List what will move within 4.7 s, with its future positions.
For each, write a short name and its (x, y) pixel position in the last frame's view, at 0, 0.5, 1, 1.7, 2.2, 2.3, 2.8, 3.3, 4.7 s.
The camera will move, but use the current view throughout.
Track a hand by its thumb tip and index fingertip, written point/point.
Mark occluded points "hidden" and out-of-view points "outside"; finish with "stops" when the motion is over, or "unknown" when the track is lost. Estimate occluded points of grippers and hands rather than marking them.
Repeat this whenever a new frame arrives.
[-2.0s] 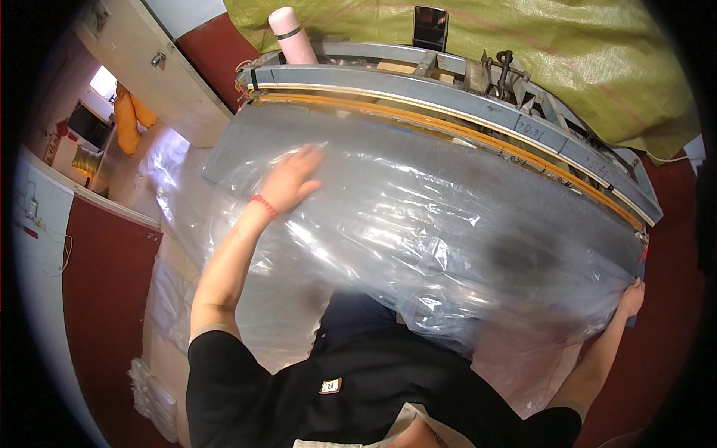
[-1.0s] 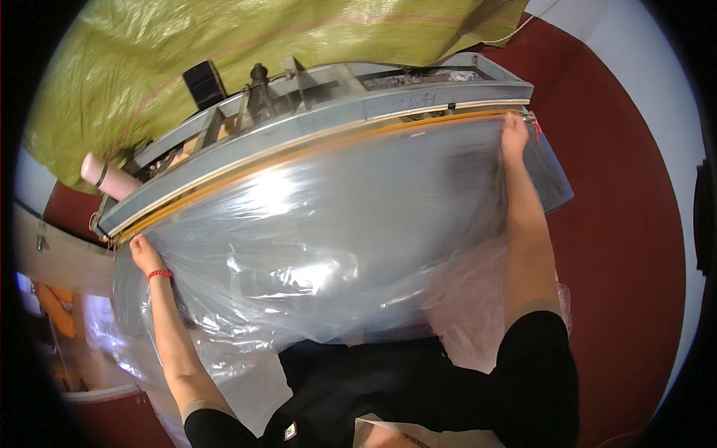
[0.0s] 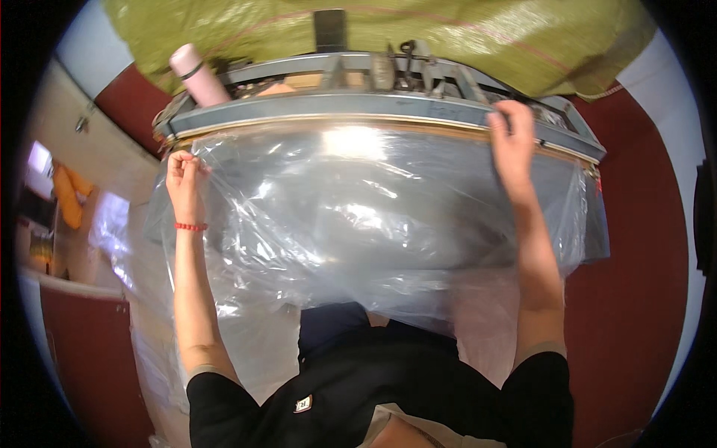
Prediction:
large clear plastic sheet: (364, 224) (353, 255) (374, 240) (375, 246) (375, 243) (378, 245) (404, 218) (402, 212) (389, 264)
left hand: (195, 157)/(192, 157) (200, 235)/(193, 221) (291, 279)/(304, 279) (235, 219)/(228, 198) (252, 169)/(245, 160) (252, 164)/(245, 159) (223, 134)/(226, 139) (207, 141)/(212, 143) (296, 319)/(295, 318)
right hand: (500, 118)/(507, 109) (538, 188)/(539, 191) (577, 214)/(579, 219) (576, 216)/(579, 220) (577, 215)/(579, 220) (577, 214)/(579, 219) (562, 158)/(561, 160) (567, 154)/(565, 157) (480, 118)/(469, 123)

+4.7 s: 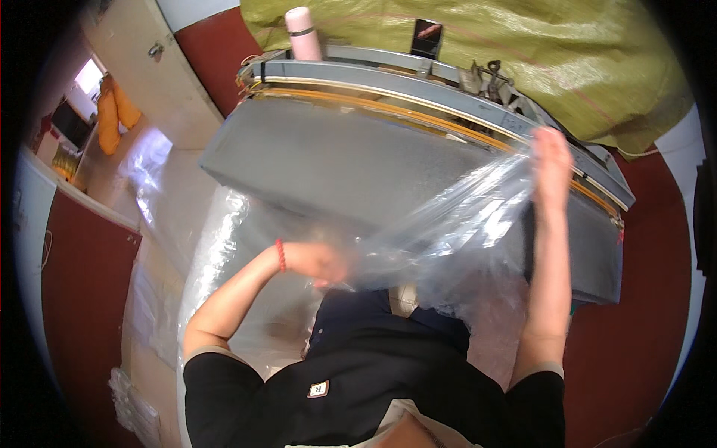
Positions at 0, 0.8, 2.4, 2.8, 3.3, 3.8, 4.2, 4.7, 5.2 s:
large clear plastic sheet: (448, 235) (378, 203) (235, 212) (245, 238) (275, 200) (435, 217) (480, 231) (477, 229) (496, 249)
left hand: (337, 275)/(335, 274) (258, 129)/(244, 118) (169, 266)/(164, 266) (184, 261)/(183, 246) (189, 337)/(184, 330) (373, 213)/(380, 172) (527, 188)/(526, 185) (500, 205)/(498, 202) (386, 200)/(384, 200)
right hand: (542, 135)/(533, 138) (611, 243)/(613, 250) (232, 289)/(223, 274) (294, 196)/(293, 173) (453, 132)/(432, 120) (527, 214)/(523, 193) (565, 216)/(575, 198) (553, 192)/(549, 197) (601, 242)/(606, 246)

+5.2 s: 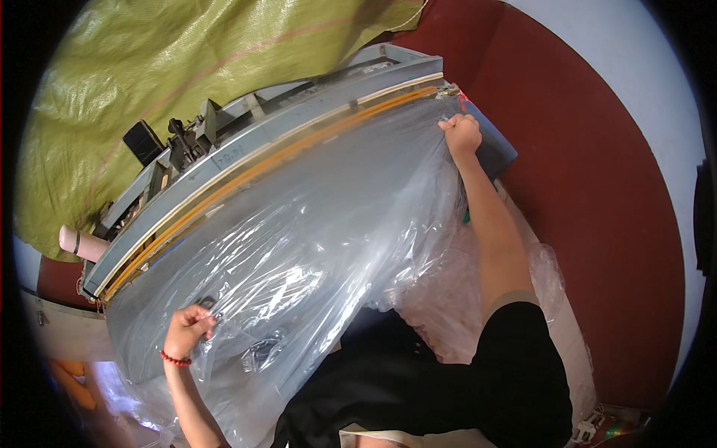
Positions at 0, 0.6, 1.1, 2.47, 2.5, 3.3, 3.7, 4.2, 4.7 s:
large clear plastic sheet: (325, 263) (283, 306) (285, 296) (239, 303) (235, 309) (287, 310) (307, 296) (276, 326) (256, 320)
left hand: (212, 322)/(212, 323) (177, 297)/(175, 298) (168, 283)/(165, 282) (125, 293)/(122, 295) (123, 302)/(120, 304) (172, 314)/(153, 302) (179, 323)/(181, 323) (232, 371)/(227, 367) (140, 331)/(140, 330)
right hand: (441, 126)/(450, 123) (469, 110)/(468, 112) (490, 102)/(486, 102) (337, 102)/(348, 93) (300, 120)/(308, 107) (445, 132)/(453, 132) stops

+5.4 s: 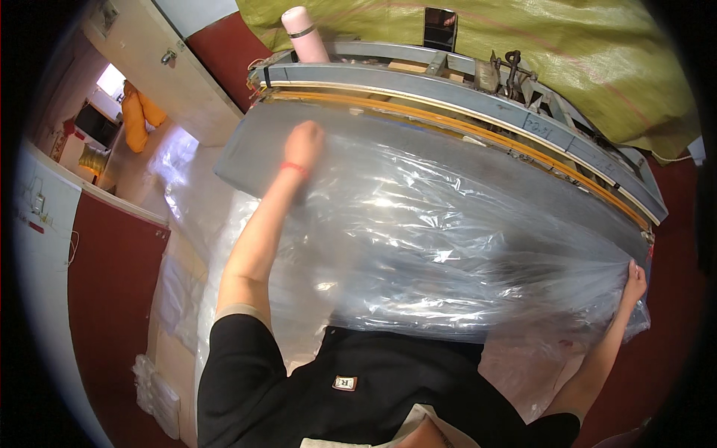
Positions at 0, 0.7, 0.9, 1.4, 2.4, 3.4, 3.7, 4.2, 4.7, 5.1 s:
large clear plastic sheet: (431, 241) (463, 225) (468, 221) (467, 229) (474, 270) (435, 243) (428, 253) (419, 296) (404, 205) (431, 235)
left hand: (320, 129)/(316, 129) (303, 92)/(302, 99) (299, 93)/(297, 99) (293, 98)/(291, 100) (302, 227)/(304, 223) (452, 160)/(443, 155) (441, 174)/(435, 173) (302, 310)/(306, 312) (198, 57)/(191, 63) (279, 118)/(269, 108)
right hand: (636, 262)/(634, 268) (631, 209)/(629, 213) (631, 213)/(631, 217) (646, 221)/(646, 221) (632, 195)/(626, 196) (471, 169)/(470, 168) (459, 178)/(454, 166) (651, 319)/(651, 317) (653, 280)/(652, 282) (648, 284)/(650, 289)

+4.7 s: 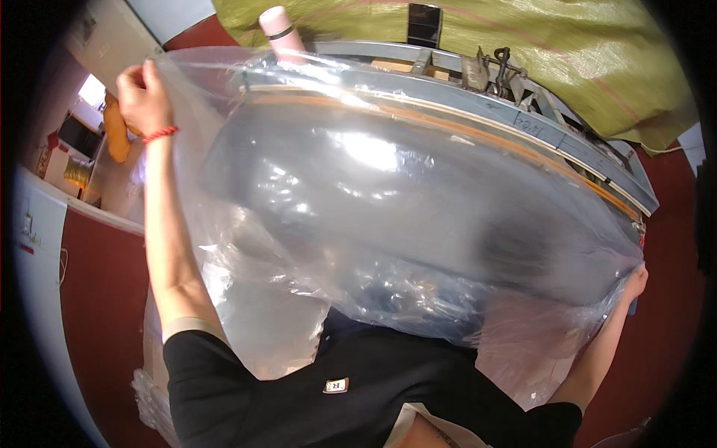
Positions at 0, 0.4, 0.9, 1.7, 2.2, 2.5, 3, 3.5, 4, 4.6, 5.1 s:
large clear plastic sheet: (387, 213) (416, 238) (480, 270) (503, 313) (413, 283) (411, 243) (405, 238) (429, 245) (465, 233) (471, 224) (463, 237)
left hand: (161, 69)/(155, 75) (250, 125)/(239, 115) (497, 202)/(497, 203) (488, 425)/(515, 425) (86, 175)/(89, 166) (242, 163)/(235, 132) (323, 172)/(318, 144) (329, 131)/(324, 127) (275, 102)/(277, 112) (266, 103)/(267, 108) (276, 114)/(278, 113)
right hand: (642, 263)/(641, 265) (637, 268)/(639, 272) (629, 254)/(629, 261) (630, 255)/(629, 260) (628, 250)/(628, 255) (635, 258)/(634, 264) (633, 255)/(633, 261) (653, 293)/(650, 287) (636, 225)/(634, 226) (633, 215)/(633, 217) (644, 233)/(642, 232)

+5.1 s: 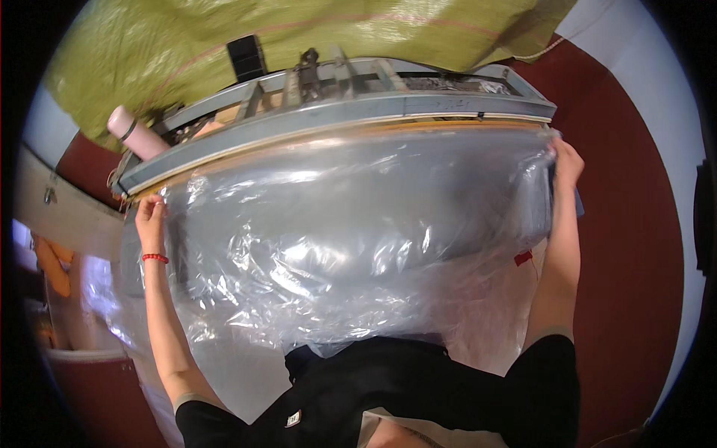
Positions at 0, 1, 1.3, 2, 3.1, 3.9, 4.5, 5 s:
large clear plastic sheet: (353, 241) (339, 295) (318, 311) (384, 247) (363, 314) (324, 279) (332, 274) (344, 264)
left hand: (161, 199)/(162, 198) (215, 344)/(215, 340) (89, 283)/(87, 279) (131, 216)/(128, 217) (154, 339)/(163, 311) (163, 268)/(169, 243) (218, 230)/(208, 218) (223, 200)/(217, 201)
right hand: (561, 142)/(559, 143) (530, 164)/(530, 164) (605, 201)/(603, 204) (578, 186)/(577, 189) (574, 182)/(576, 182) (574, 180)/(577, 183) (575, 181)/(578, 184) (585, 183)/(583, 183)

